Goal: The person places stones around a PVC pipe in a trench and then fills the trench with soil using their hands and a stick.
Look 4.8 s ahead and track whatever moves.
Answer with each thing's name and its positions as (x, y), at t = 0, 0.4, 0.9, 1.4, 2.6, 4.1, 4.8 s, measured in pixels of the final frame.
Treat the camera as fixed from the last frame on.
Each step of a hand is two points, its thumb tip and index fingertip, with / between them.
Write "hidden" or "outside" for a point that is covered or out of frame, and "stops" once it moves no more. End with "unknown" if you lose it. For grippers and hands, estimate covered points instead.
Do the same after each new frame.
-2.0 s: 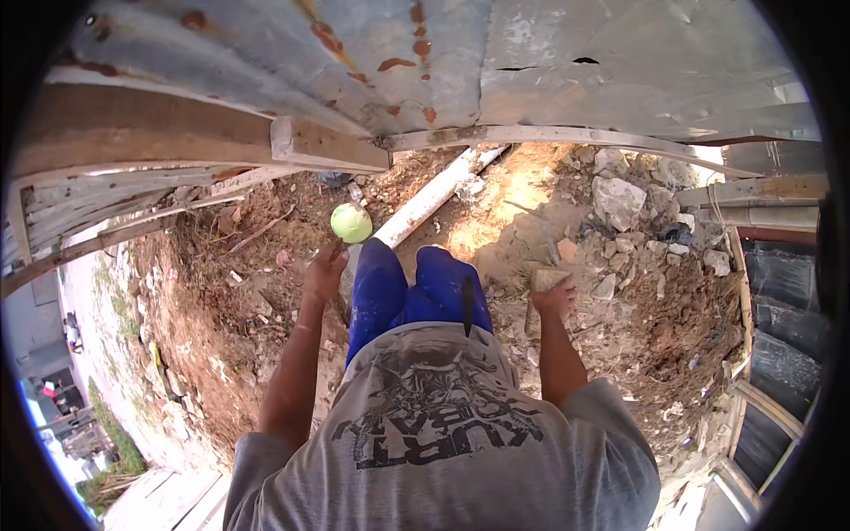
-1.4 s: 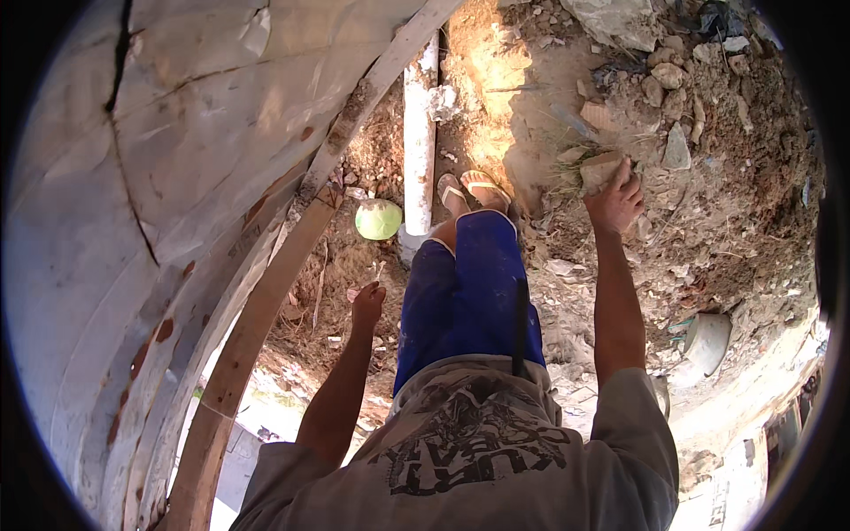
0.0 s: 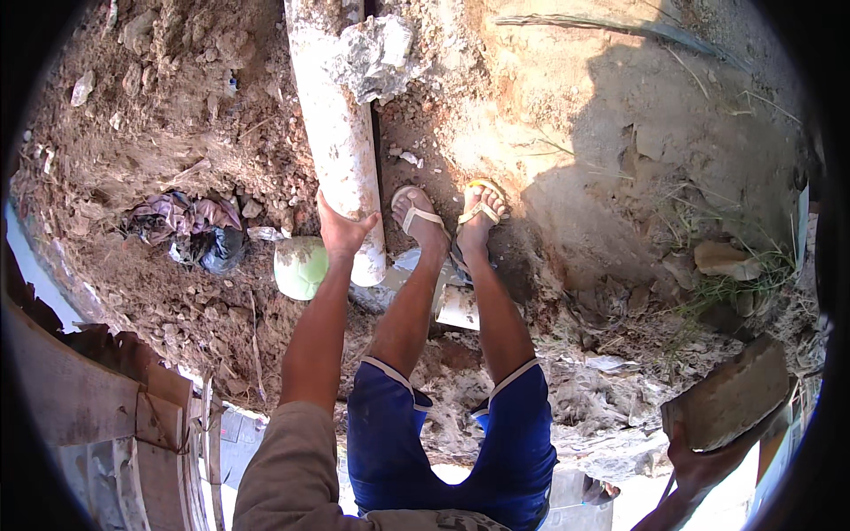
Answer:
long white PVC pipe: (332, 106) (326, 116) (256, 72) (216, 44) (232, 67) (228, 45) outside
flat brown brick-like stone: (726, 394) (510, 301) (431, 191) outside outside outside hidden
left hand: (378, 220)/(319, 192) (374, 244)/(314, 208) (331, 322)/(279, 266) (294, 352)/(247, 291) (312, 342)/(264, 287) (305, 326)/(260, 269) (367, 281)/(310, 228)
right hand: (635, 371)/(756, 344) (479, 357)/(577, 255) (411, 213)/(486, 146) outside outside outside (263, 140)/(327, 82)

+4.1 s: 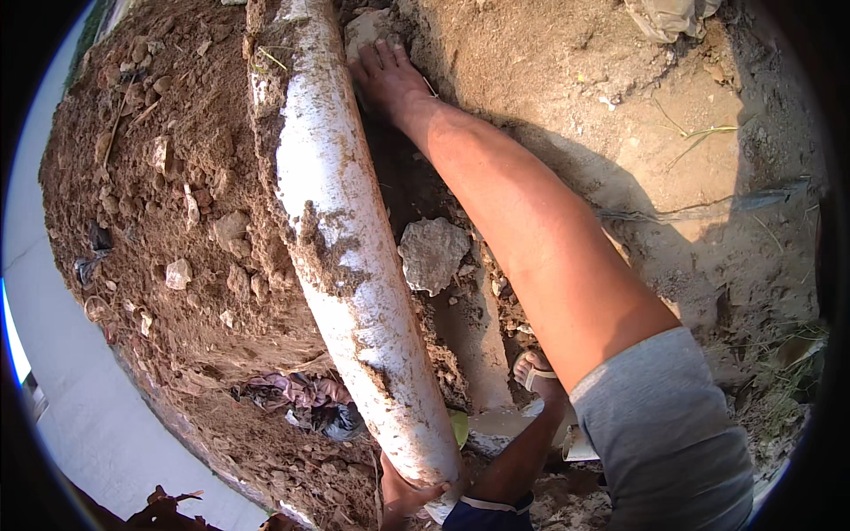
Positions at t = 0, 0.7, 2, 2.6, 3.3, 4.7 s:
long white PVC pipe: (339, 239) (368, 140) (412, 197) (444, 315) (444, 315) (351, 148)
left hand: (449, 482)/(398, 437) (503, 437)/(443, 397) (502, 388)/(436, 350) (486, 528)/(473, 512) outside (450, 288)/(356, 250)
right hand: (363, 84)/(352, 56) (414, 348)/(464, 294) (481, 380)/(509, 342) (610, 494)/(603, 486) outside (461, 451)/(483, 399)

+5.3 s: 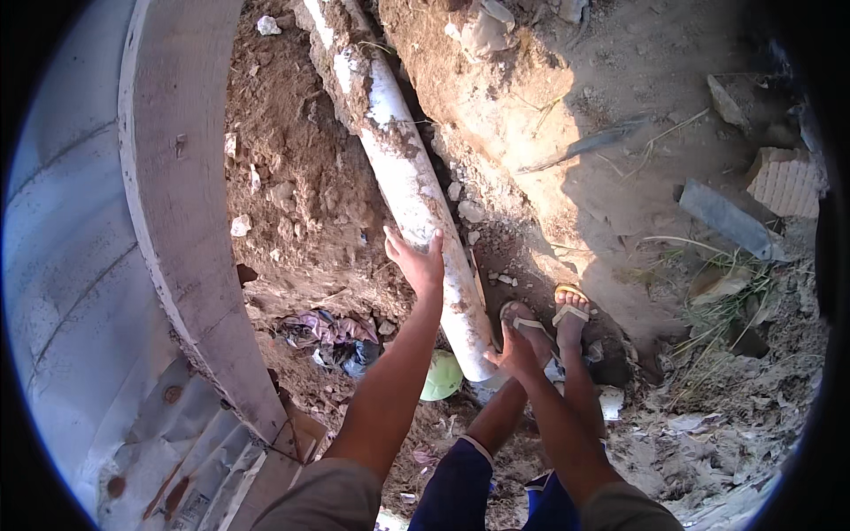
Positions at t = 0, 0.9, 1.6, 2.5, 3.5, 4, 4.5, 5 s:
long white PVC pipe: (401, 166) (422, 251) (422, 251) (422, 251) (422, 251) (435, 251) (430, 263) (430, 254)
pale wedge-shaped concrete chunk: hidden hidden hidden hidden hidden (517, 342) (530, 304) (521, 304)
left hand: (440, 233)/(385, 228) (485, 397)/(479, 403) (480, 468)/(460, 439) (492, 477)/(470, 449) (476, 439)/(464, 428) (472, 368)/(488, 373) (464, 380)/(476, 377) (462, 385)/(473, 380)
right hand: (485, 358)/(506, 322) (535, 399)/(552, 371) unknown

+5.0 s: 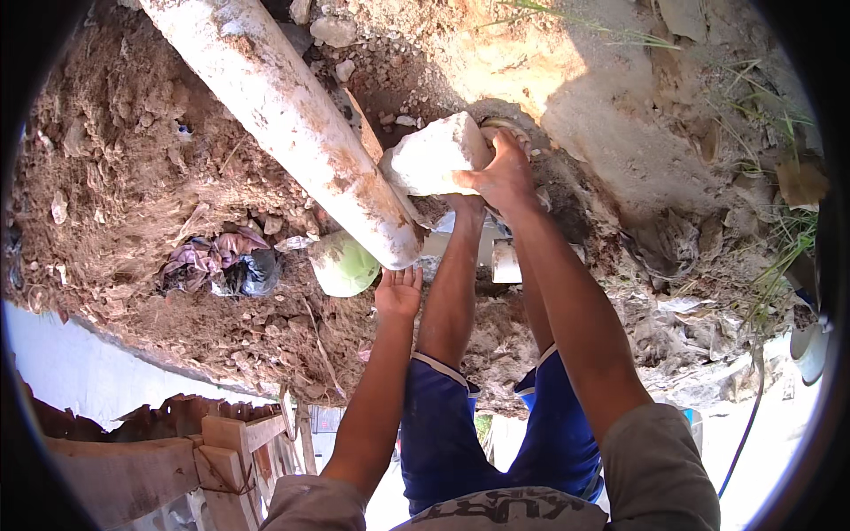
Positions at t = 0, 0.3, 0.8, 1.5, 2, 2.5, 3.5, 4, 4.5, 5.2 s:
long white PVC pipe: (282, 117) (277, 133) (279, 128) (267, 76) (270, 90) (274, 114) stops
pale wedge-shaped concrete chunk: (436, 157) (440, 158) (396, 144) (401, 146) (397, 147) (395, 148) (416, 275) (416, 275) hidden hidden
left hand: (381, 269)/(393, 258) (377, 278)/(389, 266) (380, 285)/(393, 273) (398, 270)/(403, 265) (398, 271)/(377, 266) (428, 305)/(402, 285) (368, 482)/(337, 448) outside outside (325, 494)/(332, 470)
right hand: (460, 174)/(485, 135) (478, 172)/(499, 135) (401, 162)/(421, 130) (413, 161)/(443, 123) (414, 156)/(441, 119) (431, 161)/(439, 136) (571, 444)/(595, 398) (647, 440)/(669, 392) (670, 475)/(707, 417) (605, 510)/(640, 453)

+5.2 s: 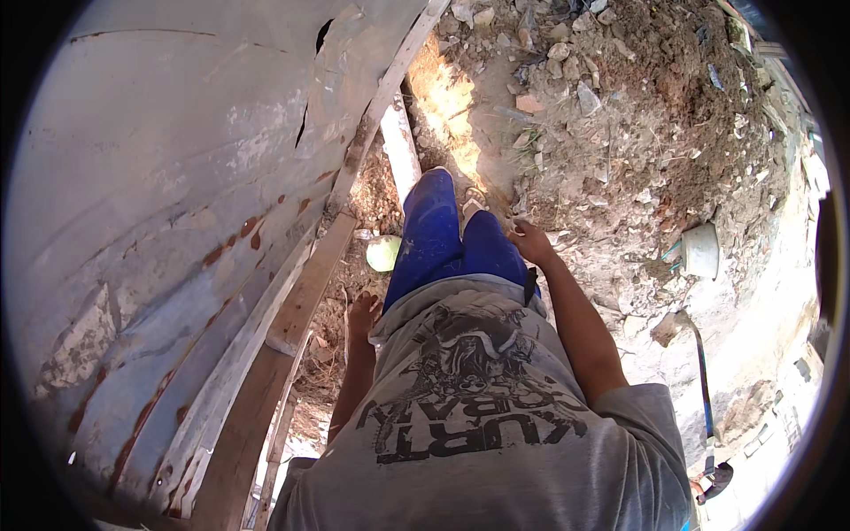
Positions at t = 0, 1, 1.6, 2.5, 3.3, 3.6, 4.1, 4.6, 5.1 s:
left hand: (368, 290)/(374, 290) (452, 305)/(463, 305) (428, 277)/(441, 277) (433, 220)/(428, 221) (416, 224)/(410, 225) (424, 232)/(413, 231) (424, 197)/(399, 190) (428, 222)/(395, 208) (432, 220)/(397, 208)
right hand: (510, 236)/(519, 224) (554, 247)/(561, 232) (542, 267)/(537, 261) (549, 279)/(546, 271) (522, 288)/(521, 282) (540, 284)/(537, 284) (465, 235)/(473, 231) (445, 197)/(454, 193) (435, 197)/(442, 192)

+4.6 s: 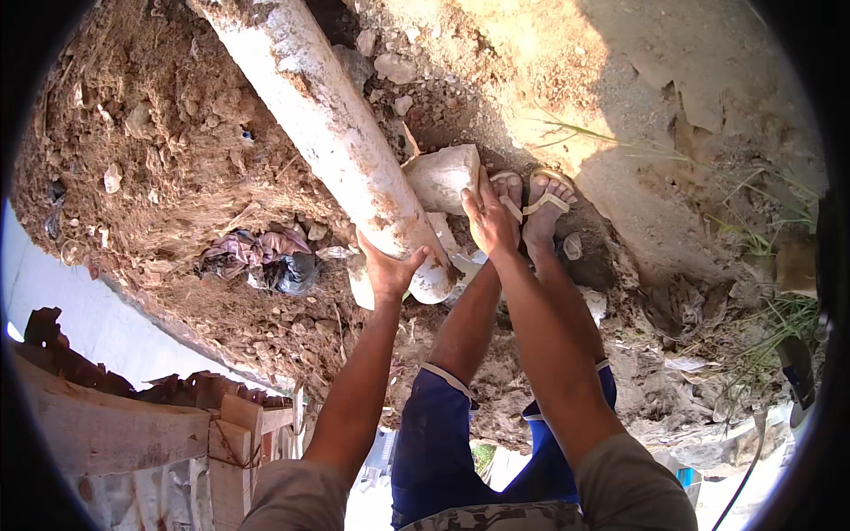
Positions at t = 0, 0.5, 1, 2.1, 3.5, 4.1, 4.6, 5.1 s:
long white PVC pipe: (325, 126) (320, 112) (329, 126) outside (280, 162) stops
pale wedge-shaped concrete chunk: (444, 178) (428, 169) (436, 174) stops
left hand: (429, 249)/(357, 225) (435, 256)/(359, 231) (399, 191)/(299, 172) (349, 100)/(268, 105) (433, 482)/(407, 432) (409, 465)/(403, 399) (443, 511)/(442, 442) (456, 509)/(454, 448)
right hand: (464, 190)/(486, 165) (440, 191)/(458, 166) (454, 271)/(478, 239) (442, 294)/(459, 255) (506, 488)/(536, 454) outside/(532, 503) outside unknown

